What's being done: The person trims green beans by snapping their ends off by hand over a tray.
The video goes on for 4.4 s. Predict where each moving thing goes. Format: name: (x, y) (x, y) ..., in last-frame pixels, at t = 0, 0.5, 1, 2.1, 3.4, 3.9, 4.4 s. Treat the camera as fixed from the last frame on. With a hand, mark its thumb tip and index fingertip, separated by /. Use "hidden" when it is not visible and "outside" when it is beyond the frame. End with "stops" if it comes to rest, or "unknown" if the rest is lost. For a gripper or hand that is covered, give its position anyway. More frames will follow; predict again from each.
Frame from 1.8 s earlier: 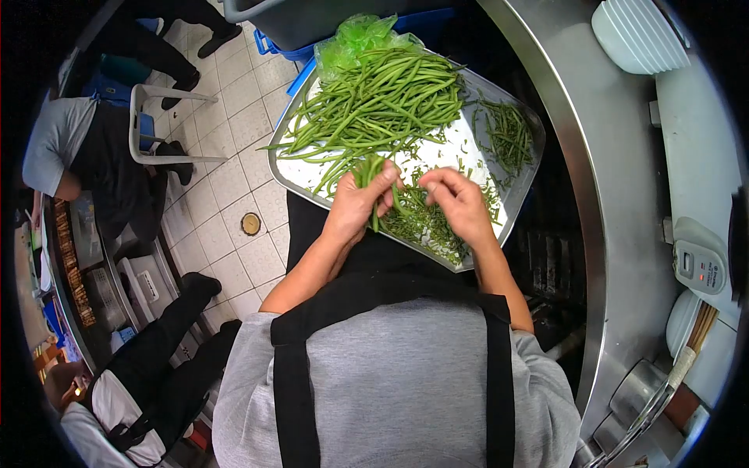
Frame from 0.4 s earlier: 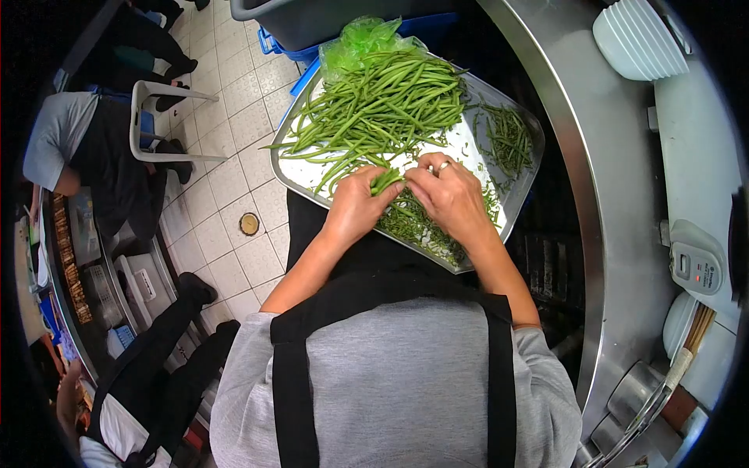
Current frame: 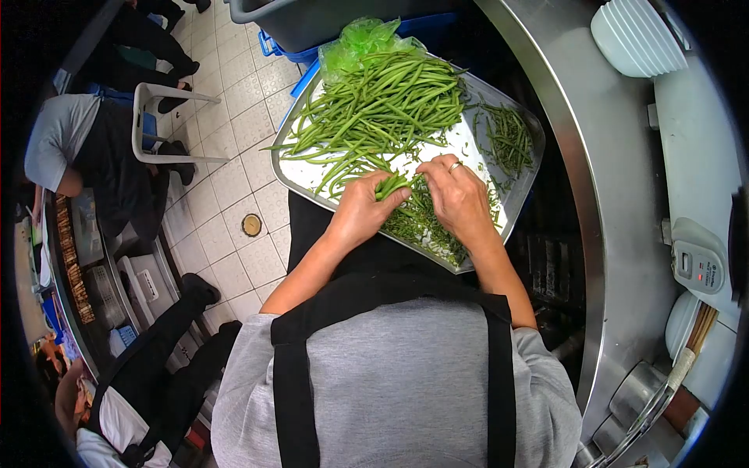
bunch of green beans: (387, 186) (372, 191) (364, 188) (336, 176) (347, 192) (340, 192) (294, 188)
left hand: (408, 193)/(396, 193) (397, 177)/(403, 187) (376, 163)/(389, 167) (352, 174)/(350, 165) (348, 164)/(364, 168) (334, 169)/(351, 171) (279, 158)/(293, 157)
right hand: (429, 177)/(424, 170) (437, 179)/(428, 178) (416, 205)/(413, 205) (388, 172)/(382, 163) (408, 200)/(395, 187) (408, 205)/(405, 215) (393, 152)/(389, 142)

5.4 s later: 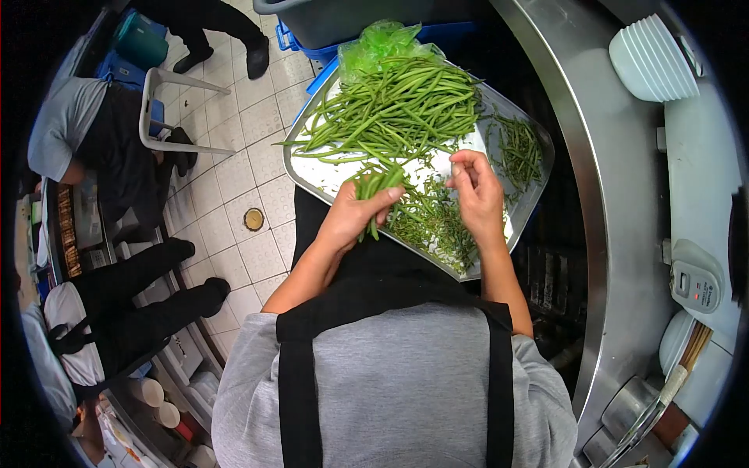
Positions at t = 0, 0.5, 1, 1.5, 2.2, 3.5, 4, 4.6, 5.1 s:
bunch of green beans: (376, 192) (365, 190) (328, 185) (359, 180) (393, 202) (355, 177) (393, 197) (367, 192) (367, 195)
left hand: (398, 191)/(398, 195) (385, 177)/(390, 176) (346, 164)/(350, 164) (381, 183)/(383, 174) (413, 210)/(405, 210) (380, 178)/(376, 179) (404, 209)/(402, 193) (386, 173)/(390, 172) (393, 186)/(395, 180)
right hand: (454, 169)/(453, 159) (422, 198)/(415, 200) (421, 172)/(424, 172) (419, 203)/(422, 201) (467, 182)/(468, 177) (421, 190)/(420, 183) (433, 202)/(432, 199) (437, 198)/(441, 193) (422, 205)/(417, 213)

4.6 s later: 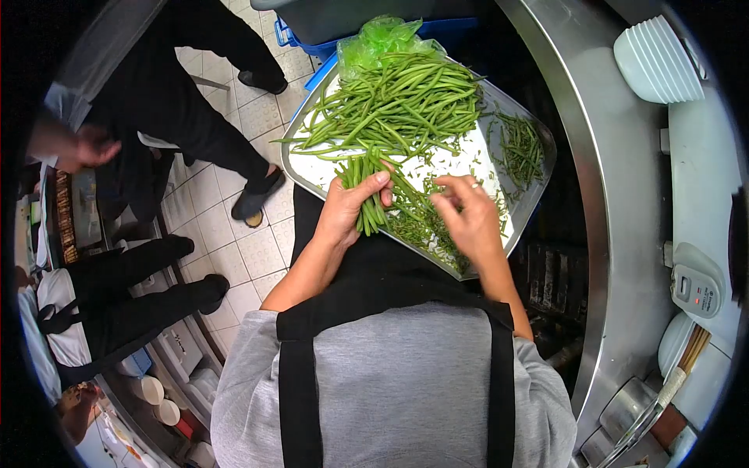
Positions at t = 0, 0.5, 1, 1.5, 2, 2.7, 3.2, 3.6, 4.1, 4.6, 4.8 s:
bunch of green beans: (366, 191) (366, 194) (333, 188) (359, 180) (389, 193) (365, 189) (363, 191) (356, 189) (399, 206) (385, 205) (365, 199)
left hand: (385, 172)/(390, 170) (392, 185)/(395, 179) (341, 162)/(346, 159) (385, 177)/(384, 177) (393, 204)/(394, 187) (389, 180)/(391, 181) (391, 185)/(391, 180) (378, 179)/(377, 181) (402, 220)/(398, 204) (406, 211)/(401, 208) (387, 186)/(393, 187)
right hand: (437, 197)/(442, 192) (421, 203)/(417, 212) (416, 173)/(420, 167) (402, 173)/(407, 168) (417, 198)/(418, 191) (411, 207)/(408, 200) (438, 195)/(435, 199) (424, 224)/(430, 213) (429, 219)/(432, 214) (473, 182)/(469, 177) (442, 201)/(441, 188)

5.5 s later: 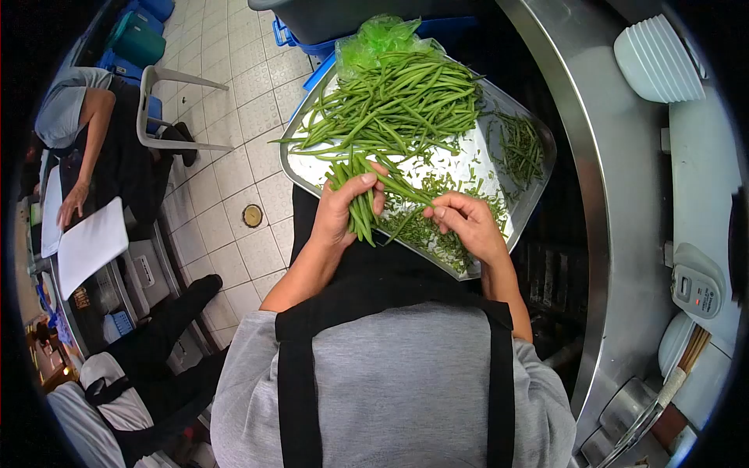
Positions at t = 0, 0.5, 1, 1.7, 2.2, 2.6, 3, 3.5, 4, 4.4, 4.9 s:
bunch of green beans: (357, 195) (367, 201) (353, 189) (397, 202) (407, 206) (383, 197) (384, 198) (385, 201) (328, 183) (347, 187) (364, 189)
left hand: (370, 175)/(380, 170) (381, 189)/(389, 187) (372, 168)/(373, 168) (413, 212)/(408, 207) (416, 216)/(412, 207) (407, 194)/(406, 194) (408, 194)/(406, 191) (409, 199)/(409, 196) (336, 158)/(344, 157) (372, 173)/(370, 170) (388, 183)/(386, 181)
right hand: (436, 208)/(430, 214) (466, 182)/(461, 183) (439, 203)/(443, 200) (440, 214)/(441, 207) (437, 214)/(436, 207) (444, 203)/(443, 192) (422, 213)/(424, 207) (426, 203)/(422, 205) (443, 184)/(444, 186) (425, 193)/(427, 191) (424, 187)/(426, 185)

